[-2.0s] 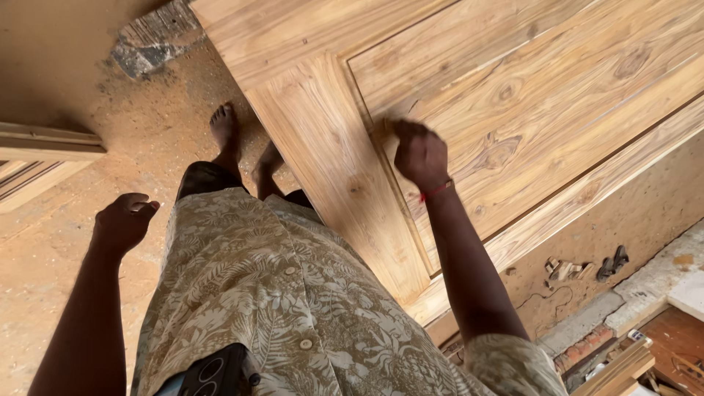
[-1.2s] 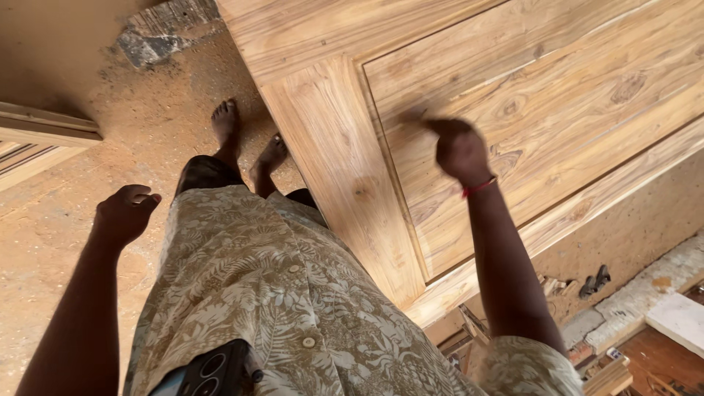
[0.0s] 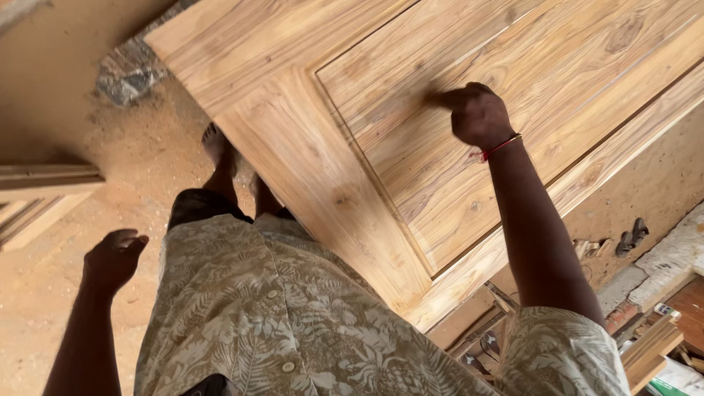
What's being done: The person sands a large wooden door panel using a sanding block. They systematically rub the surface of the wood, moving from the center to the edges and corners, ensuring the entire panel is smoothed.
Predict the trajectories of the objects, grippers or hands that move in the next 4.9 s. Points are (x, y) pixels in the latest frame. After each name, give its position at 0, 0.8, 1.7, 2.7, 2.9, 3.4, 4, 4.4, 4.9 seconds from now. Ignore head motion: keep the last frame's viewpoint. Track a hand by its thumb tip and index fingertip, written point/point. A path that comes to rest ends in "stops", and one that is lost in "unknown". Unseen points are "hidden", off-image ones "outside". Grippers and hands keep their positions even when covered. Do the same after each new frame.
small flat brush with tan bristles and metal band: (442, 99) (413, 121) (396, 130) (407, 157) (406, 140) (404, 178) (423, 166) (414, 164) (411, 161)
left hand: (146, 238)/(133, 234) (145, 221)/(132, 215) (140, 216)/(127, 209) (147, 226)/(135, 221) (152, 219)/(139, 214) (157, 210)/(145, 203) (162, 202)/(150, 195) stops
right hand: (461, 104)/(430, 102) (433, 135)/(414, 115) (410, 144)/(394, 128) (419, 166)/(397, 156) (418, 155)/(401, 135) (412, 189)/(398, 171) (435, 183)/(421, 162) (426, 186)/(414, 162) (420, 175)/(403, 163)

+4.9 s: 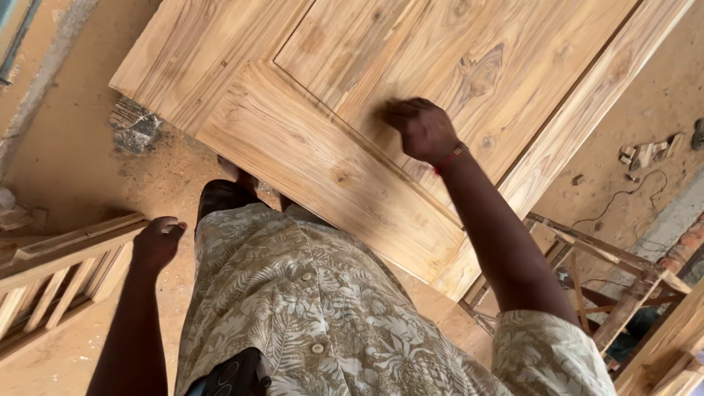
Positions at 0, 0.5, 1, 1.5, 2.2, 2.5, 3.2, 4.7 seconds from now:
small flat brush with tan bristles and metal band: (393, 111) (393, 81) (391, 88) (405, 136) (425, 120) (422, 136) (411, 140) (438, 146)
left hand: (185, 224)/(175, 221) (187, 220)/(176, 217) (181, 221)/(170, 218) (186, 211)/(176, 207) (189, 217)/(178, 213) (187, 213)/(176, 209) (188, 209)/(176, 205) (186, 227)/(174, 224)
right hand: (406, 122)/(385, 116) (408, 91)/(385, 76) (408, 92)/(387, 87) (418, 151)/(402, 135) (434, 135)/(417, 113) (443, 150)/(418, 137) (417, 155)/(403, 137) (458, 154)/(424, 148)

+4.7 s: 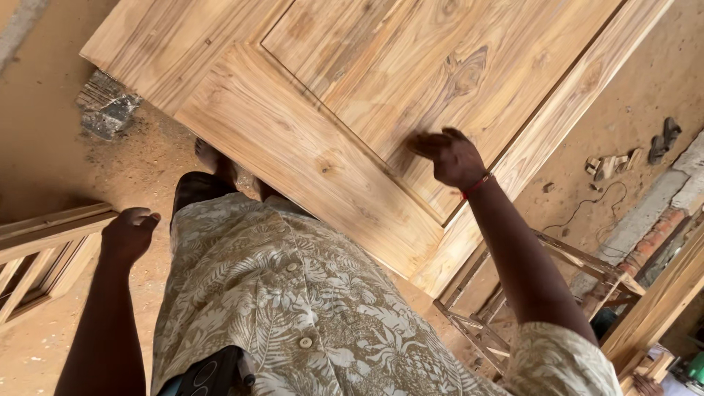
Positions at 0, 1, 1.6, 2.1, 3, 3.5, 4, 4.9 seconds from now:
small flat brush with tan bristles and metal band: (424, 143) (416, 142) (415, 147) (424, 152) (435, 163) (436, 182) (462, 183) (436, 189)
left hand: (158, 216)/(145, 213) (159, 213)/(146, 210) (163, 207)/(151, 202) (158, 198)/(144, 192) (160, 197)/(147, 192) (160, 190)/(146, 184) stops
right hand: (442, 152)/(410, 144) (433, 151)/(405, 142) (428, 162)/(414, 142) (438, 164)/(414, 151) (450, 177)/(426, 159) (444, 193)/(432, 175) (462, 188)/(456, 174) (445, 193)/(434, 179)

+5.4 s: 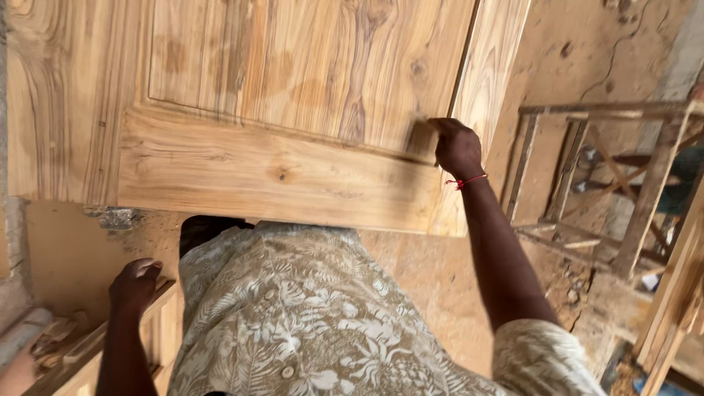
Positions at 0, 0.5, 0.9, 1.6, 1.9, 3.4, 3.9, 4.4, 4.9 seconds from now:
small flat brush with tan bristles and metal band: (437, 124) (447, 120) (434, 129) (406, 126) (436, 119) (297, 164) (323, 203) (323, 231) (317, 234)
left hand: (160, 261)/(150, 260) (161, 251)/(153, 249) (156, 255)/(145, 253) (162, 265)/(153, 262) (148, 263)/(140, 260) (161, 324)/(155, 326) (191, 311)/(183, 311) (200, 297)/(190, 297) (163, 303)/(154, 303)
right hand: (444, 131)/(429, 120) (445, 127)/(439, 118) (437, 134)/(424, 119) (414, 132)/(404, 123) (441, 129)/(432, 115) (300, 167)/(289, 148) (332, 207)/(316, 200) (336, 238)/(318, 233) (334, 241)/(308, 233)

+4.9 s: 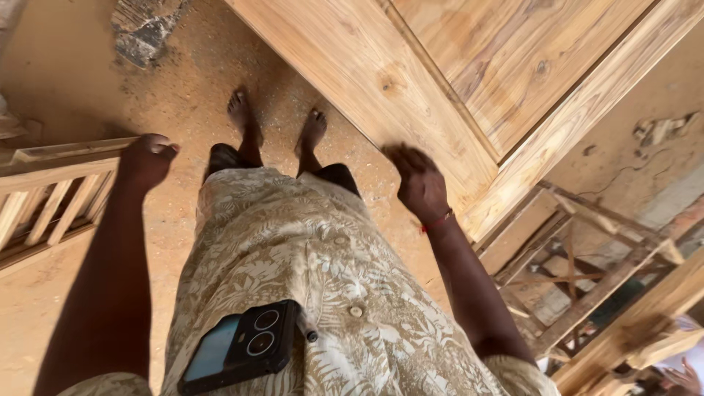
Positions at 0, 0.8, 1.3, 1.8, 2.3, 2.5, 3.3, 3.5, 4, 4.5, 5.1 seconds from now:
small flat brush with tan bristles and metal band: (398, 155) (423, 107) outside outside outside outside outside outside outside outside outside
left hand: (178, 146)/(165, 142) (201, 150)/(188, 147) (230, 129)/(231, 115) (312, 67)/(300, 66) (308, 61)/(298, 69) (307, 58)/(297, 67) (305, 60)/(293, 75) (307, 62)/(293, 75) (308, 62)/(296, 75) (305, 62)/(296, 75) (291, 75)/(282, 71)
right hand: (410, 170)/(392, 149) (427, 115)/(418, 96) outside outside outside outside outside outside outside outside outside

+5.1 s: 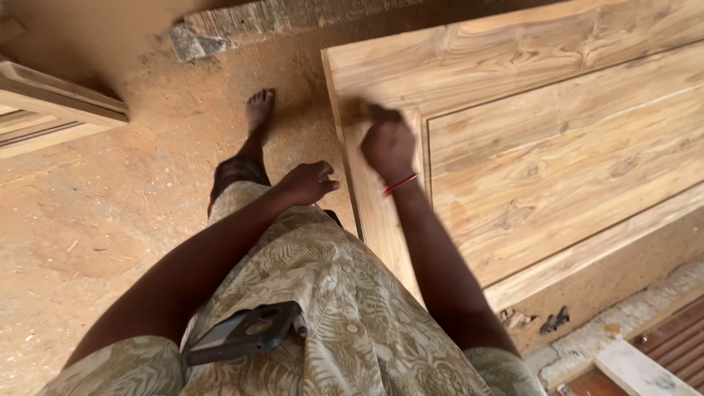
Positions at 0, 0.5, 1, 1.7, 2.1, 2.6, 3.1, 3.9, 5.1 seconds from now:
small flat brush with tan bristles and metal band: (377, 112) (350, 124) (382, 121) (402, 101) (398, 99) (398, 111) (387, 88) (476, 134) (472, 210)
left hand: (336, 183)/(326, 171) (240, 158)/(225, 150) (214, 170)/(199, 164) (214, 165)/(201, 160) (214, 168)/(199, 164) (218, 166)/(204, 160) (211, 168)/(201, 163) (236, 156)/(227, 155) (457, 234)/(439, 233)
right hand: (375, 125)/(363, 103) (362, 136)/(340, 116) (394, 130)/(374, 116) (414, 117)/(396, 99) (408, 110)/(390, 89) (408, 121)/(394, 107) (403, 95)/(378, 79) (483, 144)/(487, 116) (484, 254)/(489, 237)

